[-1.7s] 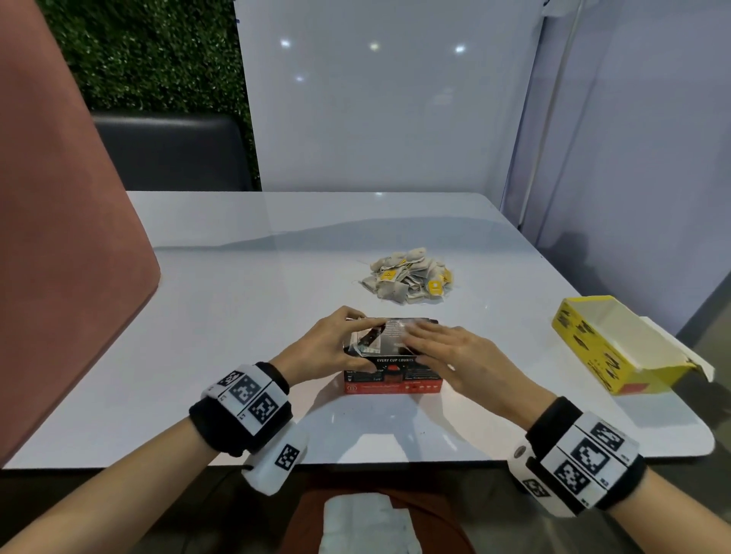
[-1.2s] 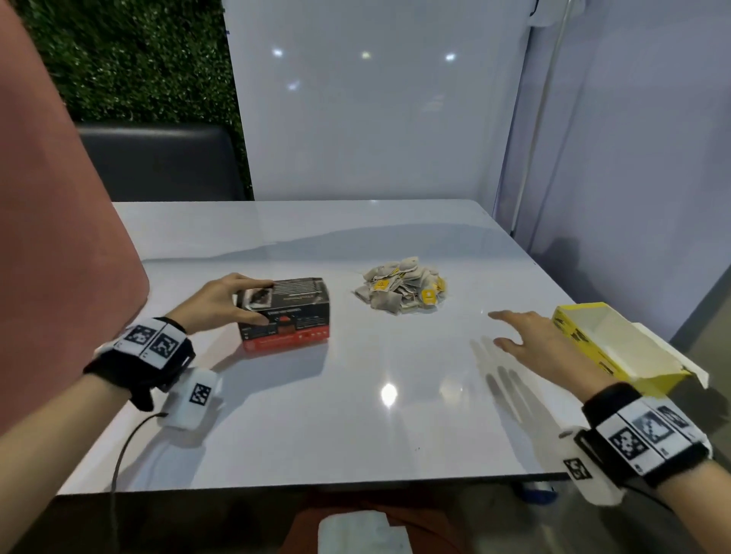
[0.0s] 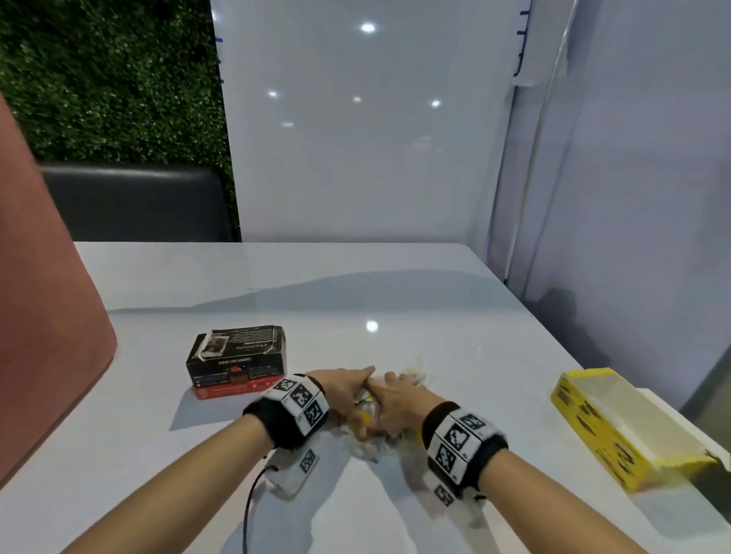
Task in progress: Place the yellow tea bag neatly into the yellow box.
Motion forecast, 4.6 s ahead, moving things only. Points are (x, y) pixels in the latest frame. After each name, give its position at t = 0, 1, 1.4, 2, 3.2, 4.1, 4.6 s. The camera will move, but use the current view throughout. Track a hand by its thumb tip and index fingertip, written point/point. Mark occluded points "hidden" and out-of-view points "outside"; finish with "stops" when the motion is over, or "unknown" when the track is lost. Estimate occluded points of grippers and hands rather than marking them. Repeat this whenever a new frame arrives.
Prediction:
pile of yellow-tagged tea bags: (375, 416) (369, 523) (367, 511) stops
stack of yellow-tagged tea bags: hidden hidden hidden (373, 409) (298, 469) (335, 480) (335, 509)
left hand: (363, 435)/(374, 363) (321, 475)/(334, 470) (349, 461)/(345, 441) (355, 428)/(385, 441) (302, 438)/(314, 435) (337, 445)/(361, 455) (345, 510)/(363, 498)
right hand: (360, 427)/(363, 384) (414, 497)/(400, 460) (387, 470)/(362, 432) (390, 413)/(386, 410) (403, 491)/(381, 495) (391, 411)/(404, 405) (400, 492)/(375, 455)

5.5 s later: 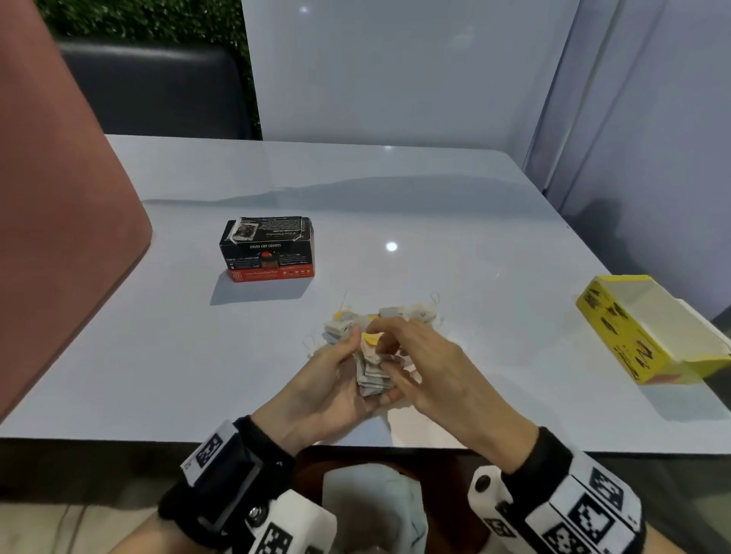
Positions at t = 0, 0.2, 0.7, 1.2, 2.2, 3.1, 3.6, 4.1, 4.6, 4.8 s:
stack of yellow-tagged tea bags: (371, 366) (373, 361) (364, 364) (332, 342) (401, 350) (391, 348) (378, 337) (359, 329) (388, 348) (387, 350)
left hand: (361, 325)/(407, 329) (359, 321)/(405, 327) (370, 327)/(399, 333) (341, 330)/(357, 327) (390, 290)/(438, 324) (384, 319)/(420, 332) (378, 325)/(406, 321) (372, 323)/(388, 323) (407, 356)/(424, 336) (365, 304)/(412, 319)
right hand: (383, 364)/(365, 333) (381, 372)/(367, 345) (371, 373)/(349, 350) (436, 362)/(442, 334) (390, 320)/(389, 316) (394, 345)/(379, 283) (382, 330)/(407, 294) (400, 358)/(401, 337) (392, 338)/(401, 319) (399, 325)/(410, 313)

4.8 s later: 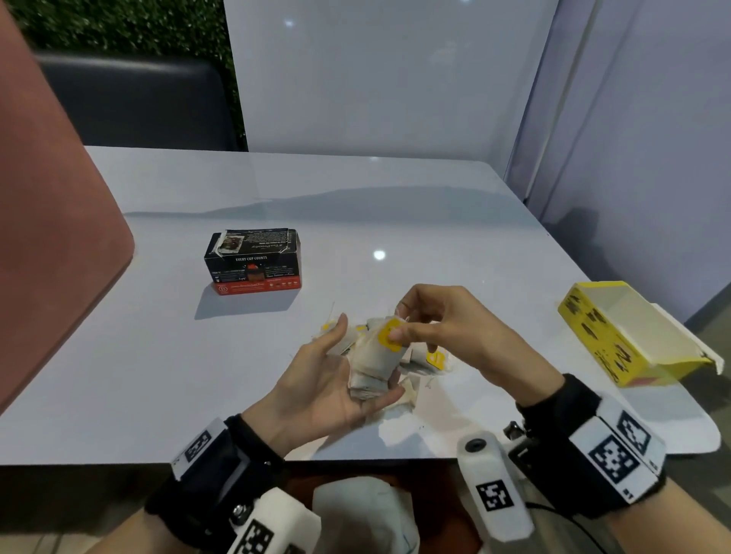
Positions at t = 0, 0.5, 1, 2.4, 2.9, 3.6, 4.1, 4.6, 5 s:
open yellow tea box: (632, 334) (632, 334) (632, 334) (582, 333) (484, 325) (507, 341) (495, 341) (497, 347) (500, 342)
stack of yellow-tagged tea bags: (375, 362) (376, 364) (372, 365) (271, 318) (290, 336) (493, 294) (472, 323) stops
left hand: (352, 316)/(399, 330) (361, 312)/(402, 336) (362, 317)/(397, 336) (279, 311)/(294, 298) (304, 337)/(316, 329) (501, 319)/(453, 229) (448, 334)/(459, 303) (442, 333)/(457, 280) (444, 340)/(462, 291)
right hand: (386, 336)/(397, 324) (373, 341)/(374, 324) (379, 335)/(378, 337) (588, 348)/(568, 325) (524, 343)/(490, 333) (489, 307)/(471, 282) (477, 326)/(455, 331) (476, 331)/(446, 302) (471, 332)/(460, 332)

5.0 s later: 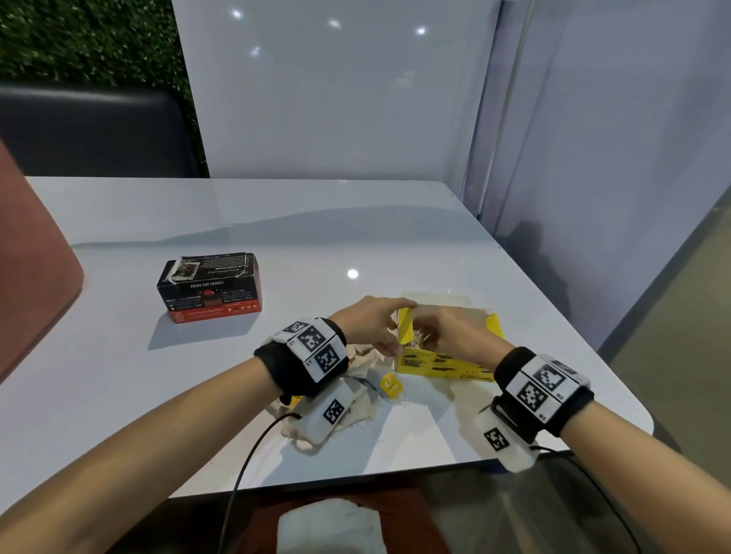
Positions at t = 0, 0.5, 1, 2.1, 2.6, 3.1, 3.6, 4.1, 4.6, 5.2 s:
stack of yellow-tagged tea bags: hidden hidden hidden (360, 333) (353, 336) (351, 335) (347, 338) (346, 356) (338, 374) (332, 369)
left hand: (399, 354)/(415, 305) (286, 361)/(294, 366) (306, 393)/(289, 367) (318, 352)/(318, 340) (330, 329)/(330, 332) (333, 318)/(341, 323) (328, 331)/(361, 341) (330, 336)/(373, 347) (338, 352)/(360, 356) (333, 365)/(359, 360)
right hand: (425, 343)/(413, 344) (355, 373)/(352, 365) (346, 373)/(349, 369) (362, 332)/(369, 325) (351, 337)/(353, 325) (347, 336)/(341, 330) (351, 321)/(352, 315) (343, 347)/(354, 328) (350, 379)/(339, 370) (349, 366)/(346, 363)

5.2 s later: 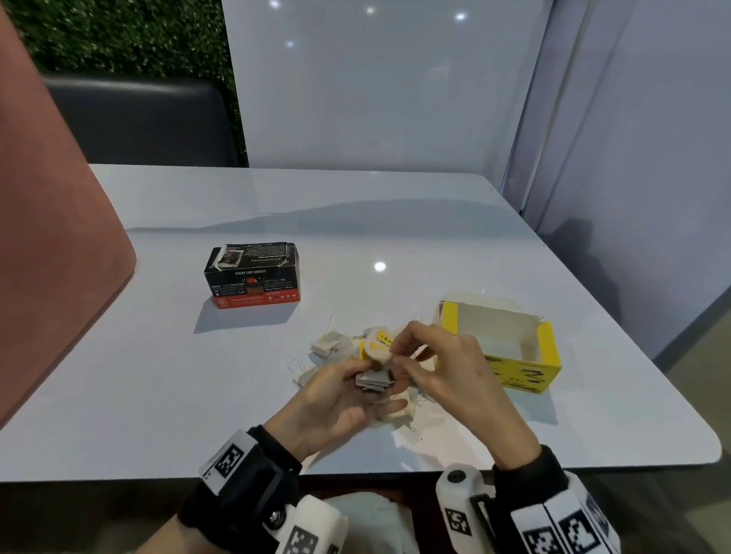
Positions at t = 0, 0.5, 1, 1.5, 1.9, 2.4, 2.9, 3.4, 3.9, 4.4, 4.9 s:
stack of yellow-tagged tea bags: (375, 363) (367, 381) (376, 377) (377, 377) (374, 375) (378, 368) (359, 361) (371, 386) (403, 368) (482, 339) (485, 343)
left hand: (376, 360)/(402, 356) (372, 355)/(399, 365) (376, 359)/(405, 371) (371, 351)/(404, 362) (361, 343)/(403, 356) (369, 340)/(409, 350) (377, 356)/(392, 352) (406, 407)/(404, 387) (421, 394)/(394, 319) (461, 343)/(471, 311) (453, 352)/(463, 314)
right hand: (393, 362)/(391, 358) (392, 382)/(391, 380) (397, 350)/(404, 353) (389, 386)/(394, 380) (377, 395)/(385, 388) (386, 381)/(392, 378) (390, 361)/(381, 339) (373, 375)/(365, 336) (399, 384)/(402, 366) (508, 342)/(480, 350) (492, 352)/(475, 341)

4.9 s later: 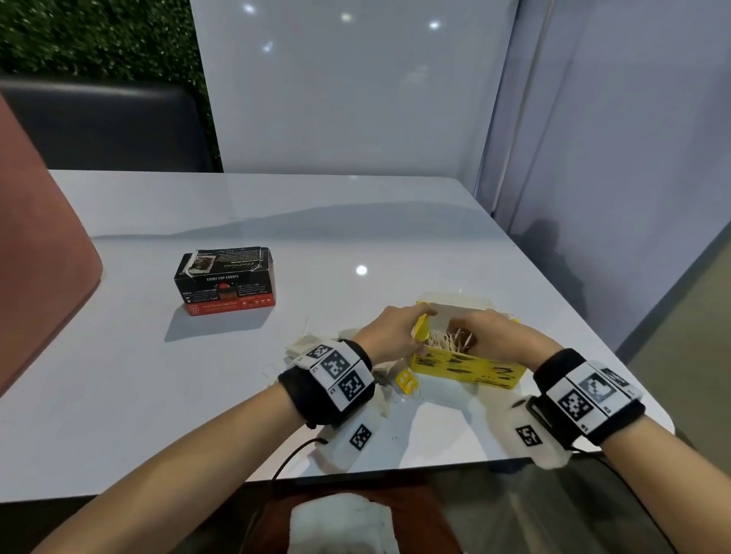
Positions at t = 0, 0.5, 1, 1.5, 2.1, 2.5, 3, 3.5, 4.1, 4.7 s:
tea bag with yellow tag: hidden hidden hidden hidden (293, 405) (293, 422) (293, 446) (301, 421) (313, 419) (295, 431)
tea bag with yellow tag: hidden hidden hidden hidden (367, 371) (382, 359) (375, 363) (360, 381) (313, 399) (293, 418)
left hand: (426, 350)/(435, 312) (350, 329)/(369, 309) (327, 389)/(330, 370) (314, 384)/(325, 370) (301, 436)/(307, 389) (286, 381)/(314, 386) (275, 406)/(270, 424) (313, 420)/(299, 423) (303, 400)/(324, 400) (300, 409)/(326, 408)
right hand: (464, 348)/(447, 339) (457, 335)/(444, 307) (369, 407)/(355, 377) (378, 387)/(362, 380) (390, 360)/(383, 358) (386, 358)/(377, 346) (371, 364)/(368, 358) (353, 388)/(350, 367) (305, 408)/(308, 364) (304, 416)/(295, 377)

